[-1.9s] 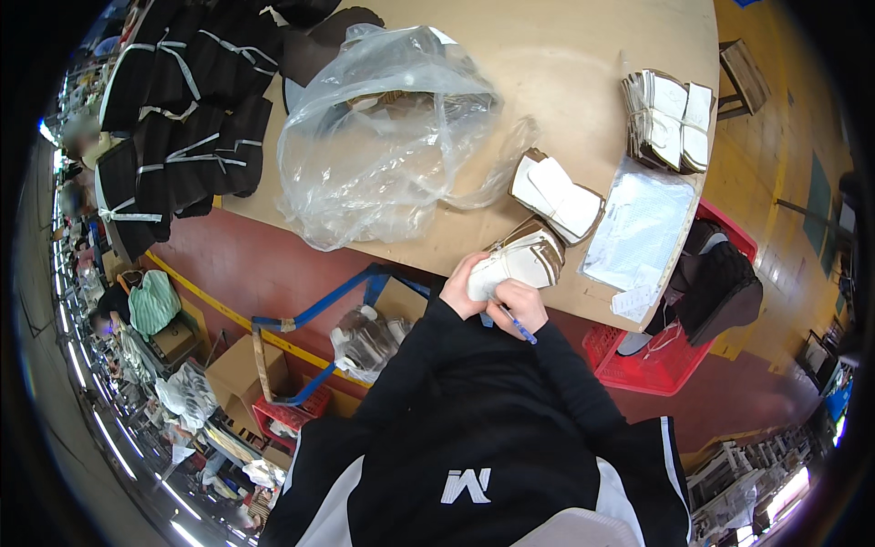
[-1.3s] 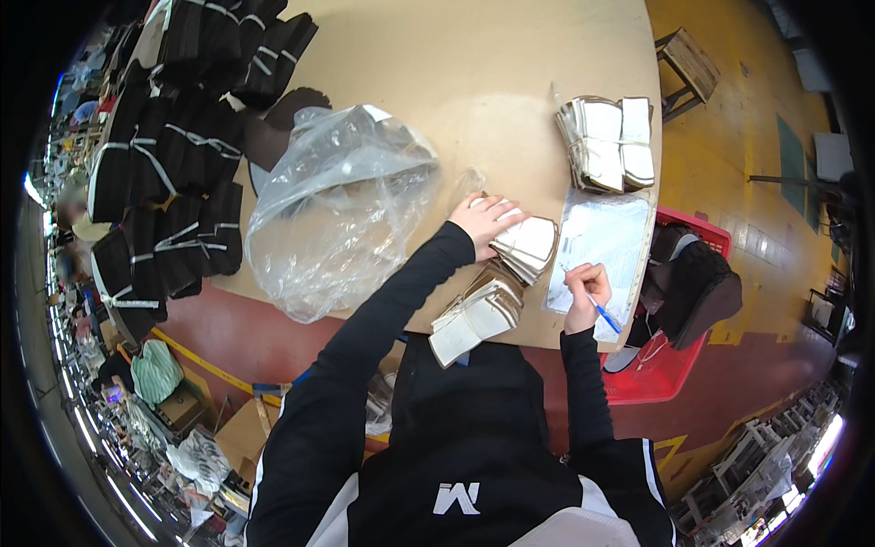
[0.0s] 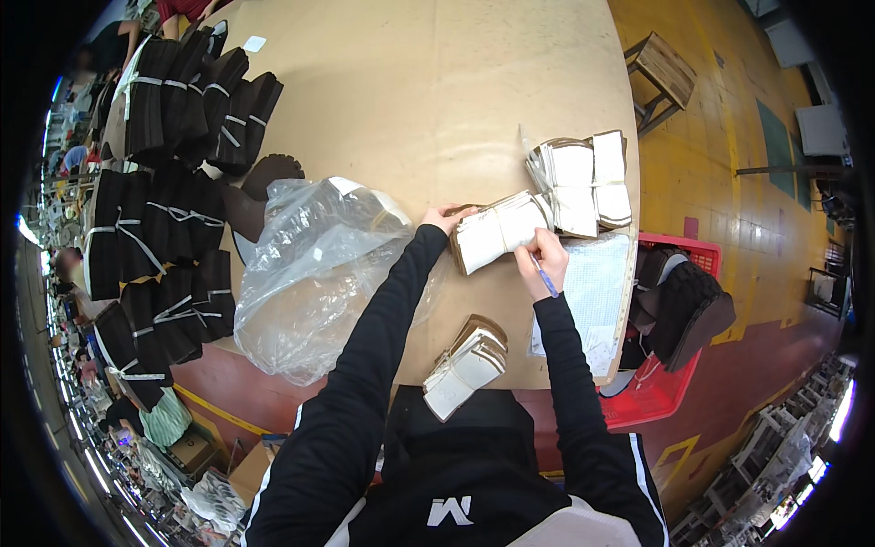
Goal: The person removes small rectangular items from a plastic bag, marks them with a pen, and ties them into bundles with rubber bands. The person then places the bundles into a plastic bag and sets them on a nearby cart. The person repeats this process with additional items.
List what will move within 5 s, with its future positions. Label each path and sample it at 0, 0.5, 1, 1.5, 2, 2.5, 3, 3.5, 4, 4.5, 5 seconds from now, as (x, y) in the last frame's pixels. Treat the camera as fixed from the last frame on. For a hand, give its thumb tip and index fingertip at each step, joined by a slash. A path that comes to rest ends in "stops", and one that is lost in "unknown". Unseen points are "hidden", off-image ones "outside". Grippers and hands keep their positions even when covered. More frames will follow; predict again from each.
blue ballpoint pen: (543, 276) (546, 283) (599, 343) (612, 327) (614, 342) (601, 316) (590, 327) (586, 332) (590, 385) (518, 359) (498, 343)
banded stack of white and brown pieces: (465, 368) (465, 368) (465, 368) (465, 368) (465, 368) (465, 368) (465, 368) (465, 368) (472, 361) (436, 334) (448, 341)
banded stack of white and brown pieces with paper label: (499, 230) (502, 233) (519, 270) (529, 277) (547, 278) (544, 287) (544, 288) (544, 288) (538, 292) stops
left hand: (473, 209)/(464, 210) (475, 209)/(465, 208) (488, 284)/(476, 270) (518, 285)/(504, 244) (532, 312)/(542, 258) (532, 322)/(543, 294) (531, 322)/(545, 294) (532, 321)/(545, 292) (479, 383)/(467, 337) (427, 323)/(458, 325) (432, 330)/(450, 328)
right hand: (526, 242)/(536, 251) (523, 251)/(533, 259) (577, 299)/(586, 306) (582, 287)/(594, 294) (588, 305)/(598, 311) (567, 281)/(575, 293) (566, 292)/(575, 306) (567, 294)/(574, 308) (575, 351)/(573, 363) (479, 336)/(490, 345) (470, 311)/(478, 324)

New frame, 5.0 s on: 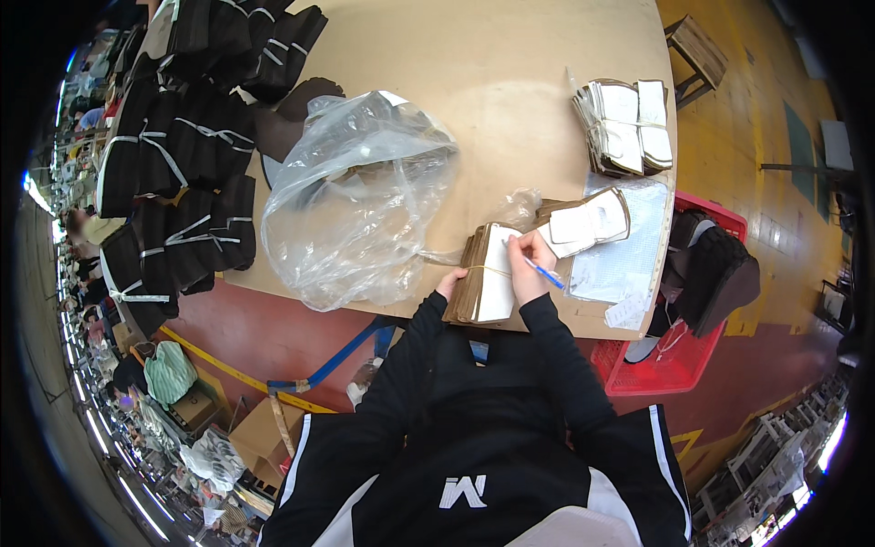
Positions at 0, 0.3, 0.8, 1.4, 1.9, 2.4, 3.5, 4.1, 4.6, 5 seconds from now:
blue ballpoint pen: (541, 271) (554, 283) (543, 291) (611, 291) (615, 281) stops
banded stack of white and brown pieces: (484, 275) (488, 276) (486, 275) (480, 276) (501, 177) (497, 198) (505, 254) stops
banded stack of white and brown pieces with paper label: (584, 223) (584, 223) (584, 223) (584, 223) (579, 213) (540, 211) (549, 264) stops
white tying strip: hidden hidden hidden hidden hidden hidden hidden (623, 275) (623, 271) (670, 293)
left hand: (464, 268)/(481, 270) (464, 270)/(482, 273) (463, 270)/(481, 273) (453, 289)/(464, 266) (504, 219)/(492, 162) (492, 186)/(477, 178) (456, 226)/(448, 199) (511, 237)/(515, 229) (507, 232)/(511, 228) (561, 249)/(567, 239)
right hand: (512, 239)/(520, 254) (524, 255)/(533, 269) (513, 260)/(524, 273) (605, 284)/(623, 281) (582, 207)/(605, 218) (550, 210)/(563, 197) (643, 303)/(643, 299) (618, 275)/(616, 268) (622, 266)/(622, 275) (657, 298)/(653, 302)

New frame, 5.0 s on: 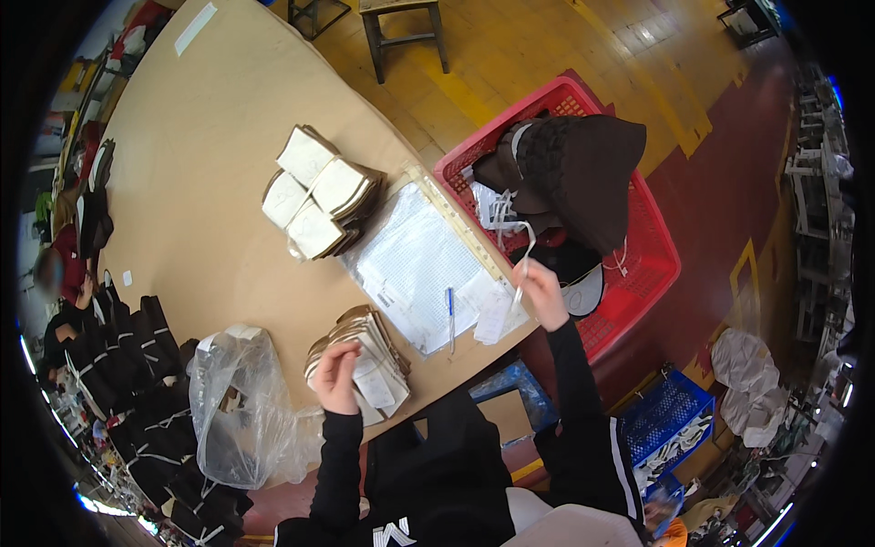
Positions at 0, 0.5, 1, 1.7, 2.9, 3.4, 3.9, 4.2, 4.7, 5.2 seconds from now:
banded stack of white and brown pieces: (332, 366) (332, 366) (332, 366) (339, 390) (315, 379) stops
white tying strip: (525, 260) (385, 388) (395, 353) (370, 384) (365, 376) (359, 375) (364, 375) (353, 372) (360, 368) (401, 350)
left hand: (351, 356)/(349, 344) (330, 426)/(337, 423) (350, 367)/(360, 369) (329, 391)/(339, 390) (335, 386)/(336, 379) (325, 390)/(323, 379) (340, 383)/(348, 380) (349, 378)/(350, 362) (320, 376)/(322, 365) (344, 380)/(341, 364)
right hand: (513, 281)/(514, 286) (448, 353)/(450, 363) (437, 317)/(440, 329) (410, 370)/(411, 384) (394, 356)/(397, 363) (399, 364)/(387, 351) (389, 364)/(385, 363) (365, 365)/(360, 364) (402, 337)/(397, 336) (504, 321)/(499, 317)

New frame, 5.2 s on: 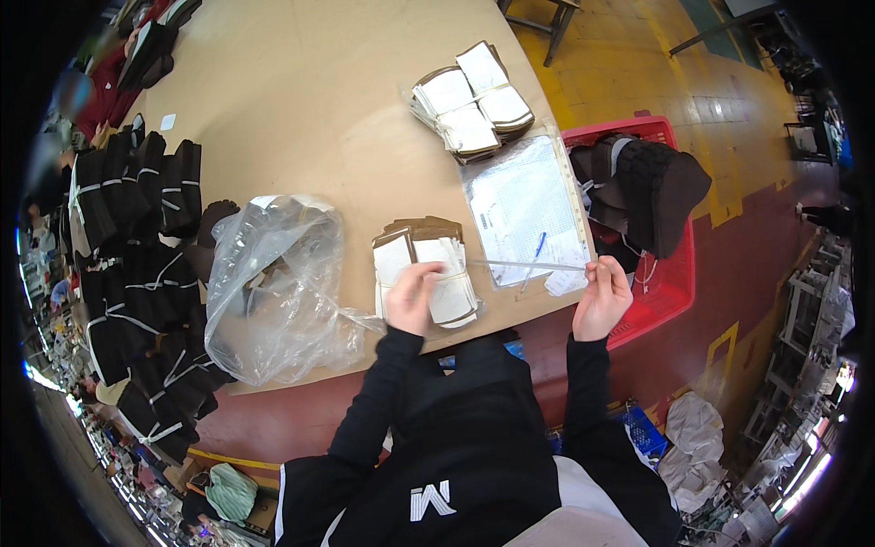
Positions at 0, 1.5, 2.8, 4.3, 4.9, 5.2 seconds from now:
banded stack of white and brown pieces: (394, 267) (394, 267) (404, 275) (413, 277) (376, 257) (349, 279)
banded stack of white and brown pieces with paper label: (446, 273) (446, 273) (445, 273) (459, 274) (413, 283) (384, 286)
white tying strip: (513, 264) (494, 287) (425, 251) (440, 280) (406, 278) (388, 286)
left hand: (433, 281)/(435, 265) (486, 300)/(490, 296) (384, 282)/(373, 250) (385, 274)/(391, 268) (374, 261)/(378, 265) (343, 287)/(341, 278)
right hand: (608, 263)/(605, 259) (497, 292)/(493, 288) (489, 268)/(460, 237) (485, 266)/(478, 267) (445, 295)/(439, 306) (426, 303)/(431, 306)

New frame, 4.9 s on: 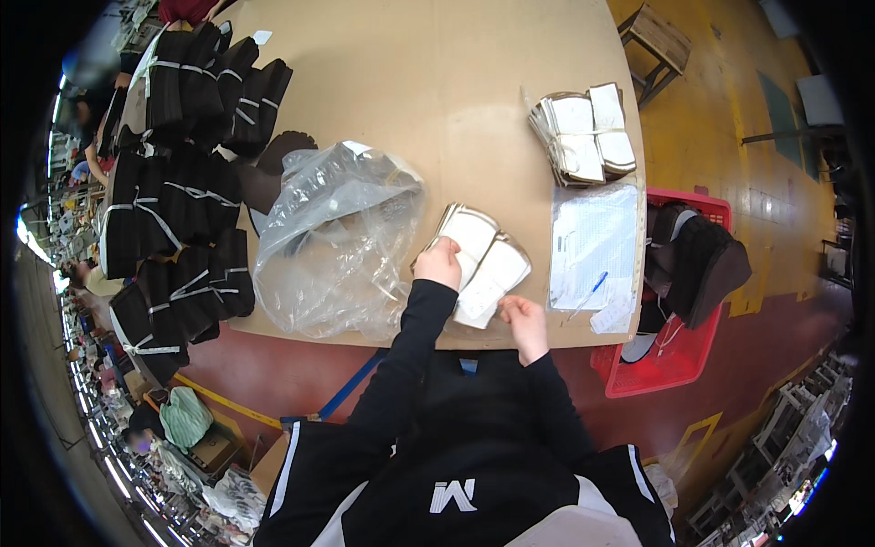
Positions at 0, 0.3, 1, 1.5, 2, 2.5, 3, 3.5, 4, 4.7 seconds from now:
banded stack of white and brown pieces: (462, 242) (437, 253) stops
banded stack of white and brown pieces with paper label: (494, 279) (476, 273) stops
white tying strip: (476, 272) (460, 274) (450, 270) (442, 257) (443, 262) (440, 262) (439, 267) (440, 258) (430, 261) (428, 265)
left hand: (451, 245)/(452, 250) (413, 260)/(414, 250) (453, 289)/(457, 284) (430, 264)/(431, 259) (435, 270)/(436, 269) (429, 246)/(427, 245) (429, 247)/(433, 249) (423, 255)/(431, 255) (422, 262)/(423, 261) (429, 270)/(430, 271)
right hand: (506, 300)/(496, 308) (493, 302)/(494, 306) (441, 294)/(438, 287) (451, 253)/(450, 243) (450, 272)/(449, 260) (451, 273)/(450, 293) (434, 299)/(434, 299) (441, 229)/(435, 218) (434, 265)/(435, 260) (438, 272)/(439, 266)

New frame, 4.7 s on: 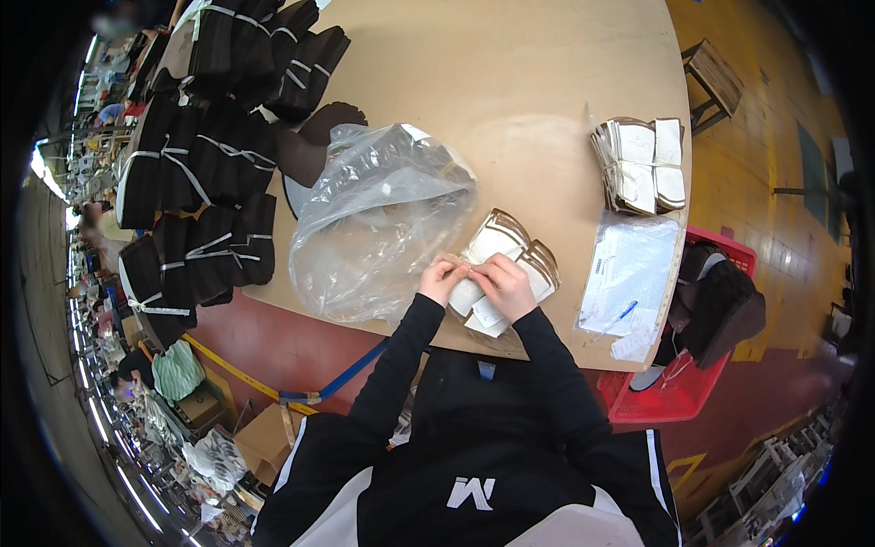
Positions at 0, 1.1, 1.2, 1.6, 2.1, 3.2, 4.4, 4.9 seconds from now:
banded stack of white and brown pieces: (488, 253) (491, 269) (493, 277) (576, 277) (648, 142) hidden hidden hidden
banded stack of white and brown pieces with paper label: (528, 282) (521, 292) (527, 294) (625, 282) (687, 152) hidden hidden hidden
white tying strip: (466, 265) (492, 278) (496, 284) (570, 291) (645, 136) hidden hidden hidden
left hand: (464, 270)/(465, 271) (473, 239)/(461, 252) (480, 256)/(458, 262) (545, 277)/(528, 250) (624, 155)/(608, 150) (473, 429)/(476, 427) (548, 452)/(553, 444) (489, 384)/(506, 388)
right hand: (477, 275)/(479, 269) (540, 298)/(521, 293) (543, 297)/(527, 290) (630, 290)/(634, 260) (696, 153)/(680, 157) (428, 388)/(422, 384) (396, 363)/(396, 358) (431, 374)/(431, 369)

